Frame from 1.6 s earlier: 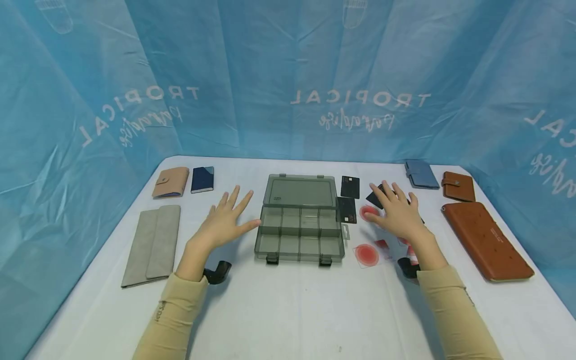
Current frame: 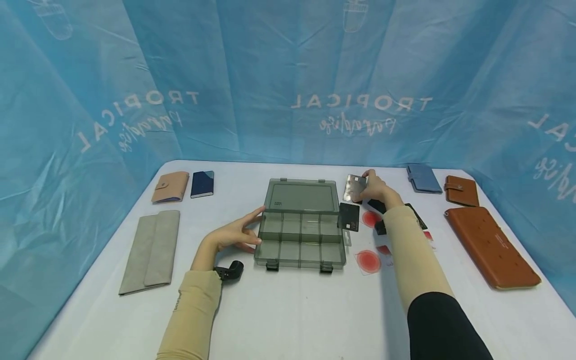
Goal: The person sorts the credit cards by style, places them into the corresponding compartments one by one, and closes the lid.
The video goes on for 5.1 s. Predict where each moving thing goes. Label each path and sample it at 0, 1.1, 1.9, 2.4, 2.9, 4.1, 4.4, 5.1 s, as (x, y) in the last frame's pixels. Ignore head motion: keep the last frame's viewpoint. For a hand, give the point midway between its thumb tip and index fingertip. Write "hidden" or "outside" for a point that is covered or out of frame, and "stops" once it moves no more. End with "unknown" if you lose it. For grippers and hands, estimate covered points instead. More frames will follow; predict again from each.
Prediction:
black credit card: (355, 188) (301, 198) (280, 225) (280, 228) (280, 230) (280, 230) (280, 230) hidden
black credit card: (348, 217) (348, 217) (348, 217) (348, 217) (348, 217) (353, 194) (334, 194) (283, 225)
right hand: (351, 187) (303, 186) (285, 216) (286, 219) (331, 204) (354, 182) (335, 182) (290, 217)

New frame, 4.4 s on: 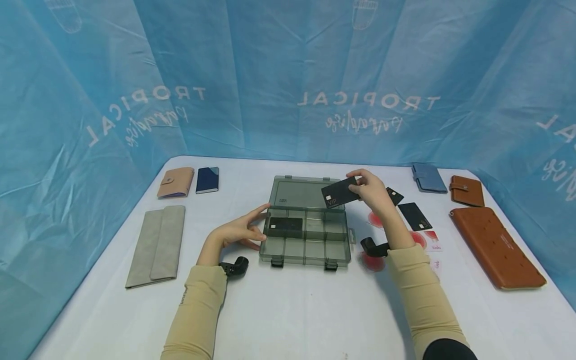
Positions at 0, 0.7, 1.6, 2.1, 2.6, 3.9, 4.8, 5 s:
black credit card: (340, 192) (288, 223) (285, 227) stops
black credit card: (393, 196) (393, 196) (393, 196) (385, 203) (388, 199) (336, 194) (324, 224) (324, 226)
right hand: (341, 180) (295, 214) (326, 194) (370, 194) (385, 201) (337, 189) (327, 219) (329, 219)

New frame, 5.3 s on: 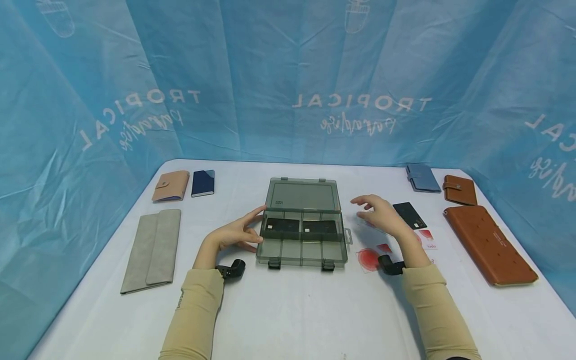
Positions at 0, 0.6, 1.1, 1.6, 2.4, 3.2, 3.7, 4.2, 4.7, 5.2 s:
black credit card: (410, 215) (403, 214) (394, 199) (365, 194) (345, 209) (321, 227) stops
red and white card: (371, 222) (371, 222) (371, 222) (371, 222) (371, 222) (371, 222) (373, 220) (374, 219) (371, 206) (325, 209)
right hand: (348, 208) (401, 222) (393, 200) (365, 197) (334, 195) (307, 215) (336, 205) (365, 216) (370, 191) (325, 200)

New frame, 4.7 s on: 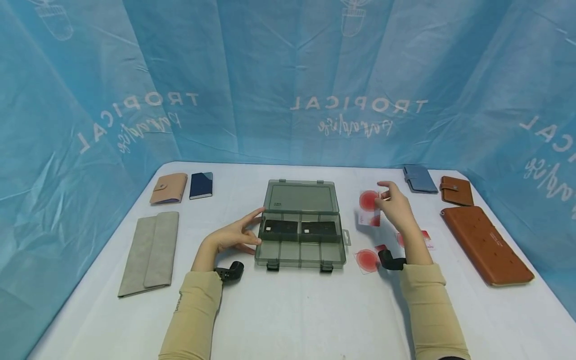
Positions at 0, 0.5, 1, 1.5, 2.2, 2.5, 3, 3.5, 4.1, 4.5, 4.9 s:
red and white card: (369, 207) (323, 210) (287, 249) (278, 251) stops
red and white card: (371, 260) (371, 260) (371, 260) (371, 260) (371, 260) (371, 260) (373, 261) (371, 238) (367, 213) (336, 231) (321, 251)
right hand: (368, 192) (323, 201) (290, 239) (284, 245) (308, 231) (351, 236) (360, 260) (363, 231) (365, 199) (337, 217) (321, 243)

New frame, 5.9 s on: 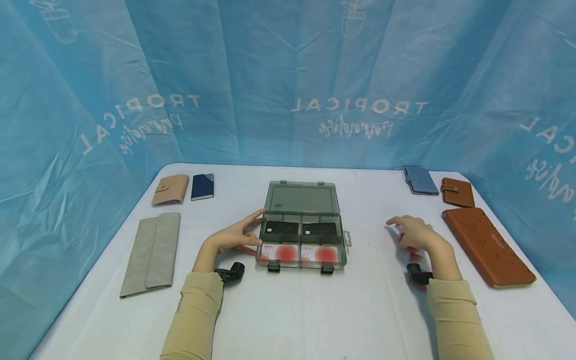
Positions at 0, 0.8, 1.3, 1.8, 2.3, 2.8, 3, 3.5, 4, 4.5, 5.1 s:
red and white card: (409, 239) (408, 236) (407, 235) (407, 230) (397, 218) (341, 216) (313, 226) (281, 251) stops
right hand: (385, 235) (388, 234) (393, 235) (392, 226) (387, 206) (349, 201) (318, 217) (288, 241) (286, 251) (342, 239) (401, 265)

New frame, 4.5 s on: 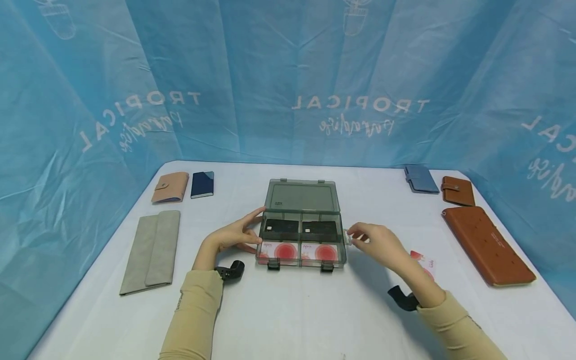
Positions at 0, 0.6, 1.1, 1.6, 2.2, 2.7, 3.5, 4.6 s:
red and white card: (423, 265) (420, 271) (394, 248) (366, 219) (339, 224) (322, 251) (317, 253) (317, 253)
right hand: (342, 238) (401, 264) (379, 240) (362, 202) (333, 209) (309, 240) (326, 210) (336, 226)

